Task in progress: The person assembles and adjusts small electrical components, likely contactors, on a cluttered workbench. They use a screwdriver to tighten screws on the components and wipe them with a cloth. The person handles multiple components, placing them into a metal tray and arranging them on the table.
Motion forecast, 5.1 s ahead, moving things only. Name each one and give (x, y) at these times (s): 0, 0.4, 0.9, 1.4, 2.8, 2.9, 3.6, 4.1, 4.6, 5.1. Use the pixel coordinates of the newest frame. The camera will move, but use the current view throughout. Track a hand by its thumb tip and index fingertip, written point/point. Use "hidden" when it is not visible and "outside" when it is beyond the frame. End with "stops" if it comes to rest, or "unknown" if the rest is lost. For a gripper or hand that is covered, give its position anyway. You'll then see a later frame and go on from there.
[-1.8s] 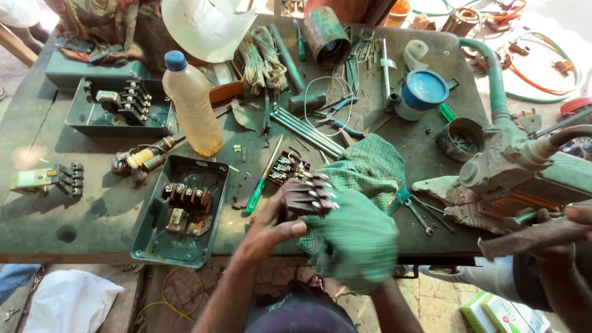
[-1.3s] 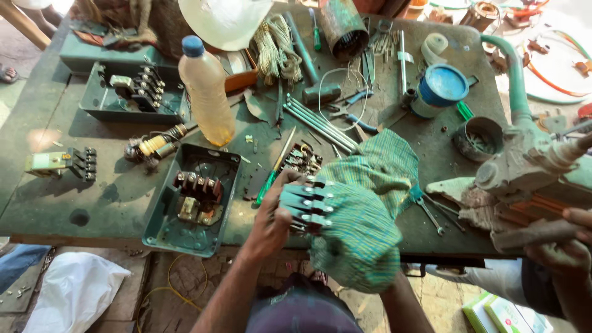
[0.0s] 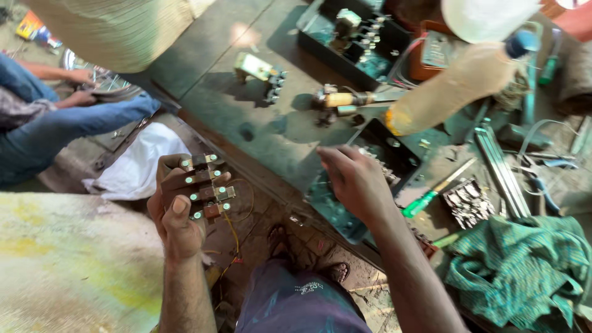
brown contactor contact carrier with metal frame: (207, 187) (204, 181) (226, 171) (230, 190) (363, 238) (380, 225) (377, 213) (377, 231) (396, 246) (395, 250)
dark green metal tray with contactor base: (370, 176) (370, 176) (364, 181) (322, 159) (313, 156) stops
small grey sandpaper scrap: hidden hidden hidden hidden hidden hidden (390, 266) (380, 258) hidden hidden
left hand: (176, 198)/(195, 167) (183, 183)/(195, 158) (212, 173)/(221, 152) (210, 190)/(229, 172) (359, 245)/(360, 220) (380, 234)/(375, 214) (359, 239)/(371, 193) (359, 228)/(396, 212) (397, 235)/(437, 229) (397, 232)/(439, 229)
right hand: (326, 164)/(317, 149) (323, 225)/(331, 206) (361, 214)/(389, 190) (332, 212)/(356, 187) (462, 251)/(478, 251) (465, 252)/(474, 250) (376, 268)/(390, 257) (384, 267)/(387, 252) (377, 265)/(384, 248) (333, 271)/(374, 237)

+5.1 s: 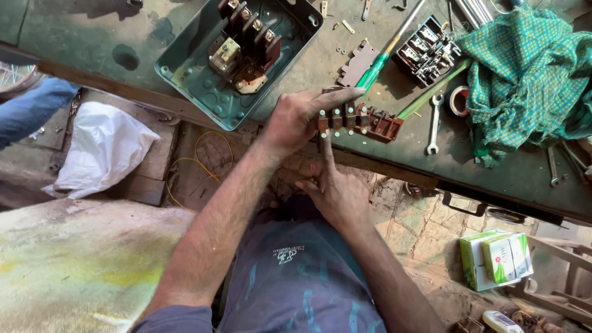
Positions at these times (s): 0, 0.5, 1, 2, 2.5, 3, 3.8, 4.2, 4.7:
left hand: (341, 101)/(382, 72) (336, 89)/(382, 73) (335, 97)/(379, 77) (344, 90)/(387, 70) (335, 87)/(387, 72) (331, 95)/(382, 75) (327, 116)/(371, 80) (328, 103)/(372, 76) (335, 109)/(375, 76)
right hand: (297, 174)/(331, 124) (294, 169)/(331, 122) (294, 169)/(326, 120) (302, 162)/(330, 114) (305, 160)/(329, 114) (308, 163)/(332, 122) (302, 165)/(326, 128) (299, 161)/(325, 127) (309, 155)/(328, 123)

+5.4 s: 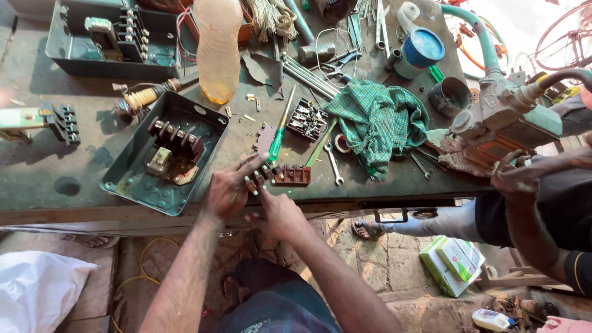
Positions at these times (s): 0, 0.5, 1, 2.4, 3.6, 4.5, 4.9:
left hand: (254, 165)/(277, 137) (256, 163)/(278, 134) (260, 165)/(278, 136) (247, 178)/(275, 145) (259, 168)/(274, 142) stops
right hand: (249, 219)/(258, 185) (253, 219)/(261, 191) (250, 221)/(258, 187) (261, 228)/(263, 188) (271, 229)/(264, 190) (271, 232)/(267, 190) (276, 209)/(272, 198)

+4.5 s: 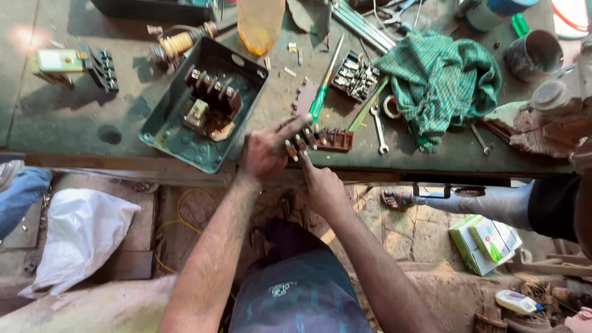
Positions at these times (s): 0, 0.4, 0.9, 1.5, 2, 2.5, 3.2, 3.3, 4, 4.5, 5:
brown contactor contact carrier with metal frame: (304, 140) (303, 140) (303, 139) (337, 178) (383, 152) (362, 85) (345, 124) (322, 127) (352, 149) (344, 148) (331, 138)
small grey sandpaper scrap: hidden (305, 166) (339, 176) hidden hidden hidden hidden hidden hidden hidden hidden
left hand: (293, 127)/(321, 99) (293, 127)/(317, 101) (288, 134)/(305, 98) (311, 201)/(314, 167) (324, 142)/(341, 123) (347, 103)/(352, 88) (328, 146)/(322, 109) (318, 146)/(315, 109) (333, 167)/(330, 128) (327, 161)/(322, 121) (322, 156)/(319, 120)
right hand: (303, 195)/(302, 153) (311, 174)/(308, 162) (332, 179)/(333, 180) (368, 142)/(357, 143) (425, 94)/(423, 90) (438, 86)/(438, 74) (349, 180)/(332, 137) (348, 176)/(323, 142) (332, 187)/(321, 156) (332, 188)/(321, 158) (324, 184)/(313, 157)

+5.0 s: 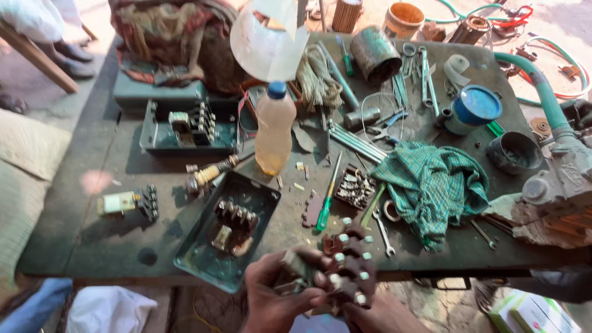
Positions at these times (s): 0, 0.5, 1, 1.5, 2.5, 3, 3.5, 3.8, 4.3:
brown contactor contact carrier with metal frame: (340, 268) (330, 274) (326, 272) (339, 263) (333, 274) (306, 285) (305, 292) (261, 280) (307, 270)
small grey sandpaper scrap: hidden hidden hidden hidden hidden (408, 319) (340, 268) (301, 239) (298, 229)
left hand: (332, 300)/(327, 262) (323, 299)/(316, 263) (318, 297)/(316, 263) (321, 290)/(315, 256) (315, 294)/(317, 261) (282, 297)/(305, 260) (270, 298)/(275, 271) (239, 281)/(256, 262) (283, 264)/(301, 264)
right hand: (338, 307)/(326, 282) (337, 314)/(322, 293) (338, 312)/(314, 291) (315, 326)/(314, 275) (296, 320)/(302, 262) (400, 326)/(388, 309) (308, 303)/(304, 290) (309, 263)/(316, 237) (435, 192)/(456, 185)

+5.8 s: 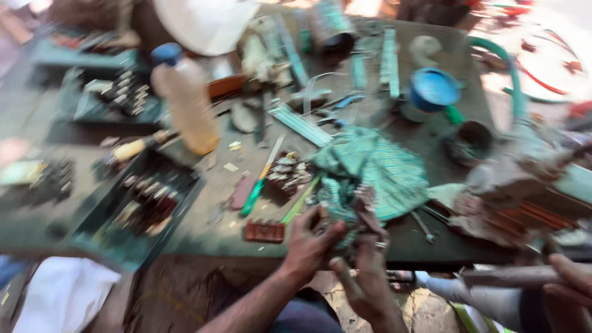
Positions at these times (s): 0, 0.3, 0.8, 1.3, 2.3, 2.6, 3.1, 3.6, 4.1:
brown contactor contact carrier with metal frame: (356, 215) (330, 195) (252, 230) (277, 233) (253, 235) (239, 234) (188, 241) (169, 234) (176, 229)
small metal contact strip: (208, 161) (208, 161) (208, 161) (208, 161) (208, 161) (208, 161) (208, 161) (209, 156) (238, 152)
left hand: (341, 223)/(339, 215) (311, 204)/(315, 196) (227, 224)/(237, 220) (255, 233)/(269, 222) (243, 246)/(255, 232) (227, 252)/(236, 240) (167, 267)/(179, 248) (146, 260)/(161, 241) (155, 253)/(168, 236)
right hand: (335, 261)/(353, 236) (362, 241)/(382, 235) (313, 243)/(318, 205) (276, 249)/(284, 206) (244, 266)/(263, 214) (228, 269)/(251, 213) (242, 152)/(252, 142) (219, 168)/(217, 157) (242, 152)/(245, 148)

